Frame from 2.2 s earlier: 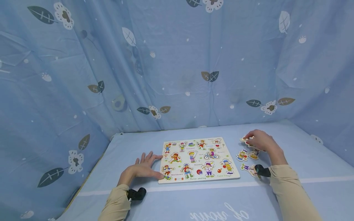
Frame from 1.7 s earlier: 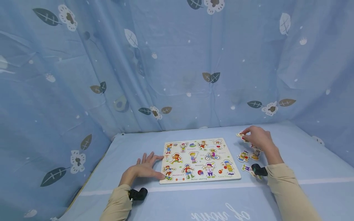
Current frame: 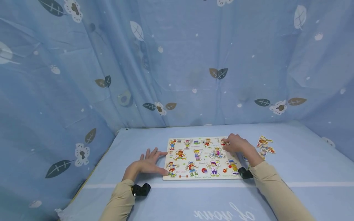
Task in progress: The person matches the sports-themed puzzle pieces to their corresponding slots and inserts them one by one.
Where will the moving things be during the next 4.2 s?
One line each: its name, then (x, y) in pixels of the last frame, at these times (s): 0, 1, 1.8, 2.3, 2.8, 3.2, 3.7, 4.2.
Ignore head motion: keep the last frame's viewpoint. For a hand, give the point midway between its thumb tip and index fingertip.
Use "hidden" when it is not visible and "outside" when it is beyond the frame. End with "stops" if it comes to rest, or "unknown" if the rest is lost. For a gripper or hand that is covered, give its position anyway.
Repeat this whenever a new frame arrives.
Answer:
right hand: (222, 145) (221, 140) (243, 126) (253, 131) (264, 141) (264, 141) (264, 141) (261, 137)

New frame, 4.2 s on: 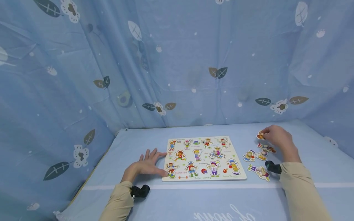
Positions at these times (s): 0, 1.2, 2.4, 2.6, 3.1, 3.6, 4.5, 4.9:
orange runner puzzle piece: (262, 136) (243, 135) (181, 155) stops
right hand: (262, 137) (241, 136) (184, 152) (180, 155) (177, 156) (179, 156) (205, 148) (222, 140)

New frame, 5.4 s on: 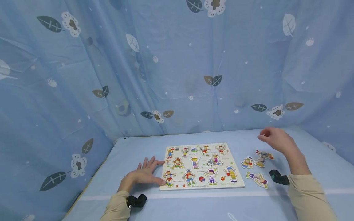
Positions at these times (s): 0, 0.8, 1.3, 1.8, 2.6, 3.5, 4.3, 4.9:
basketball player puzzle piece: (265, 155) (264, 155) (264, 154) (263, 150) (260, 148) (241, 144) (214, 146) (177, 150)
right hand: (257, 138) (264, 155) (264, 154) (263, 151) (259, 150) (237, 145) (211, 145) (175, 150)

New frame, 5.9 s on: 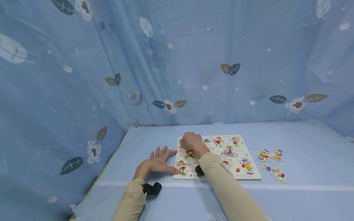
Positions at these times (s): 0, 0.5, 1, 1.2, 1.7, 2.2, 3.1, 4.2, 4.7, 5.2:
puzzle piece of child in yellow with blue cap: (263, 155) (263, 155) (263, 155) (263, 155) (263, 155) (263, 155) (263, 156) (259, 154) (255, 157) (247, 163)
right hand: (183, 145) (181, 144) (197, 140) (209, 142) (246, 142) (260, 149) (261, 158) (258, 156) (253, 158) (247, 163)

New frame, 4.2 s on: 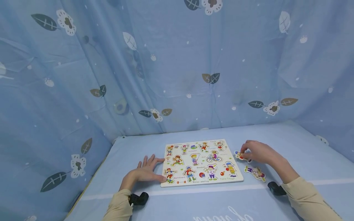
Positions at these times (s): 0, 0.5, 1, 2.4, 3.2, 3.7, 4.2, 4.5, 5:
puzzle piece of child in yellow with blue cap: (242, 156) (238, 159) (231, 165) (231, 169) stops
right hand: (240, 158) (236, 159) (230, 165) (230, 169) (242, 155) (254, 154) (257, 156) (257, 156) (253, 153)

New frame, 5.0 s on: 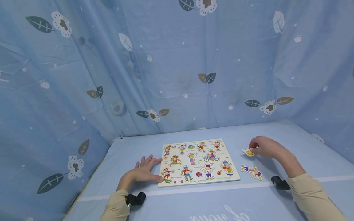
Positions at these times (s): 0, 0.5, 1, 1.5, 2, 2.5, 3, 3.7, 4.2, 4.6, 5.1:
puzzle piece of child with yellow hat: (248, 152) (240, 150) (213, 153) (198, 157) (194, 158) stops
right hand: (249, 152) (241, 151) (212, 153) (197, 157) (193, 160) (190, 162) (189, 160) (207, 154) (245, 164) (249, 169) (250, 172)

